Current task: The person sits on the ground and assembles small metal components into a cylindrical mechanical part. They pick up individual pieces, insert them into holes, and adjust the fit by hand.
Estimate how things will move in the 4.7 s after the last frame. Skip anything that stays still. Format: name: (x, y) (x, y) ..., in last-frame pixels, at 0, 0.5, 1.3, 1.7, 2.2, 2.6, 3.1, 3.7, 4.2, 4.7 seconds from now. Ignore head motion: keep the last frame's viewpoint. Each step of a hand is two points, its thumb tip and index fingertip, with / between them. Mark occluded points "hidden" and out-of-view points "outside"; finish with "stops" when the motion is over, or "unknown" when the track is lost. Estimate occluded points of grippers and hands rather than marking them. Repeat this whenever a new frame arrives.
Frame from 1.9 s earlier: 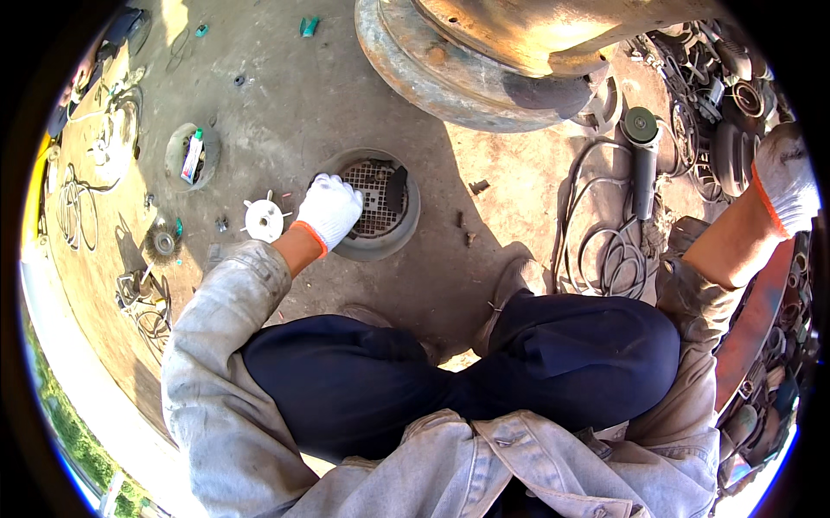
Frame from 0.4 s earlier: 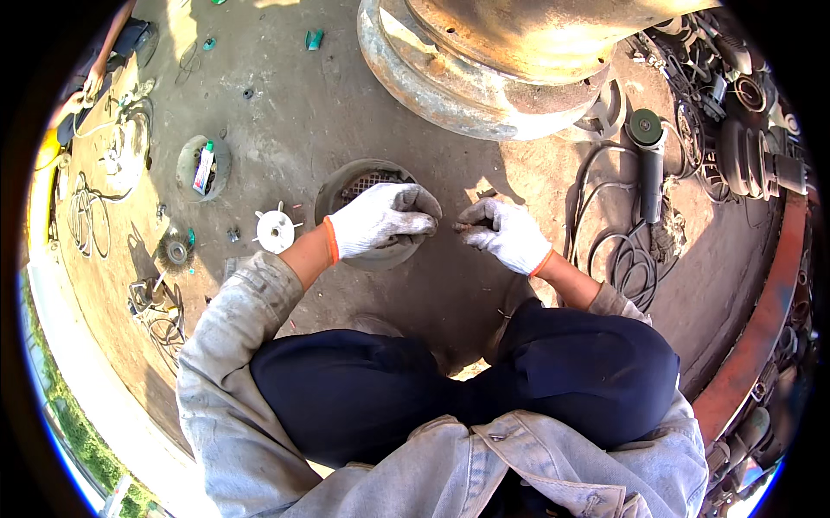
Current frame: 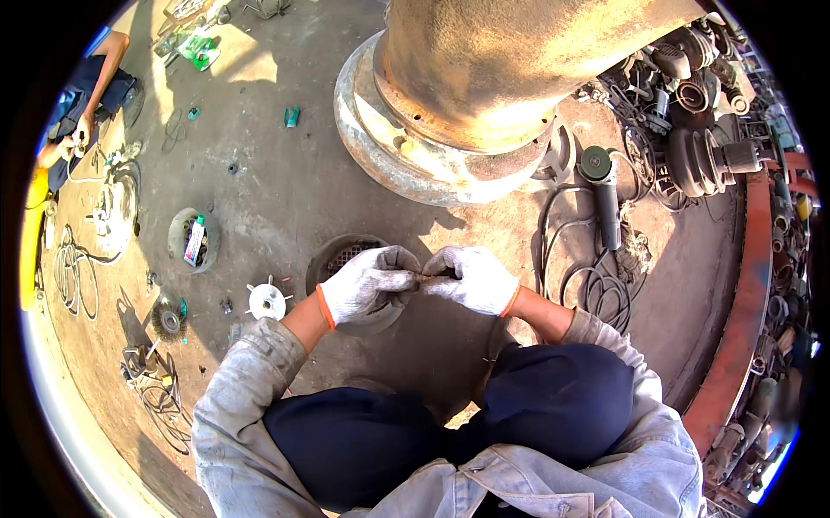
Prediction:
small rusty bolt: (427, 278) (446, 267) (443, 223) (418, 249) (478, 230) (514, 219) (525, 141) hidden hidden hidden
left hand: (413, 276)/(418, 271) (435, 264)/(440, 254) (434, 228)/(434, 213) (422, 262)/(410, 240) (444, 307)/(438, 298) (502, 233)/(492, 221) (514, 189)/(490, 170) (509, 161)/(535, 167) (513, 160)/(529, 157) (514, 166)/(521, 159)
right hand: (426, 288)/(429, 273) (443, 281)/(453, 264) (446, 238)/(450, 224) (427, 265)/(413, 238) (449, 272)/(448, 270) (530, 222)/(524, 203) (533, 151)/(531, 134) (510, 143)/(526, 87) (522, 133)/(532, 100) (519, 138)/(535, 93)

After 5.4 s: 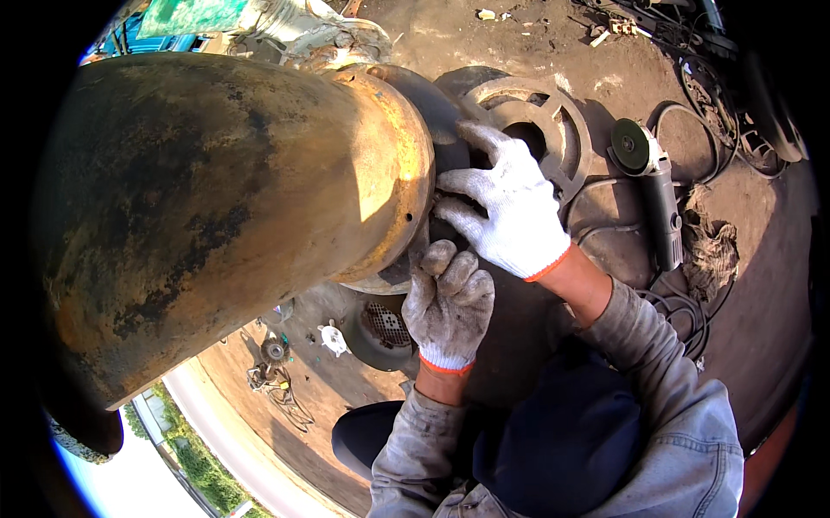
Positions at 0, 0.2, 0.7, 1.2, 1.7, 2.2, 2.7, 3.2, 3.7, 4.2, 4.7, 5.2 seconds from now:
small rusty bolt: hidden hidden hidden hidden hidden hidden hidden hidden hidden hidden (434, 249) (425, 230)
small metal nut: hidden hidden hidden hidden hidden hidden (437, 274) (439, 292) (443, 299) (430, 295) hidden hidden
left hand: (406, 268)/(425, 266) (404, 263)/(421, 264) (398, 259)/(412, 262) (410, 256)/(425, 273) (402, 259)/(426, 269) (409, 259)/(432, 262) (408, 265)/(422, 245) (425, 277)/(400, 234) (431, 279)/(415, 238) (411, 284)/(407, 266) (425, 265)/(427, 247) (425, 257)/(441, 245)
right hand: (451, 209)/(445, 180) (451, 222)/(442, 194) (443, 218)/(435, 193) (444, 213)/(442, 196) (445, 191)/(440, 171) (428, 185)/(418, 145) (426, 183)/(419, 155) (420, 231)/(421, 196) (424, 234)/(422, 205) (417, 242)/(423, 218) (446, 255)/(451, 236) (439, 234)/(448, 225)

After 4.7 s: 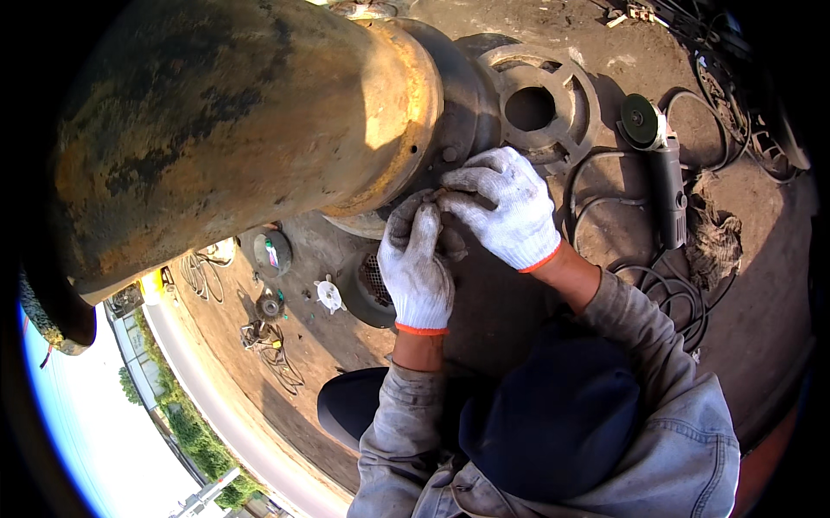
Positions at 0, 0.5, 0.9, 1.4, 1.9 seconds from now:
small rusty bolt: (437, 194) (430, 174) hidden hidden hidden
left hand: (428, 209)/(431, 193) (428, 199)/(445, 188) (416, 200)/(436, 208) (399, 194)/(418, 198) (415, 186)/(428, 210)
right hand: (449, 201)/(456, 181) (443, 179)/(453, 171) (438, 177)/(453, 175) (436, 178)/(442, 167) (454, 201)/(438, 179)

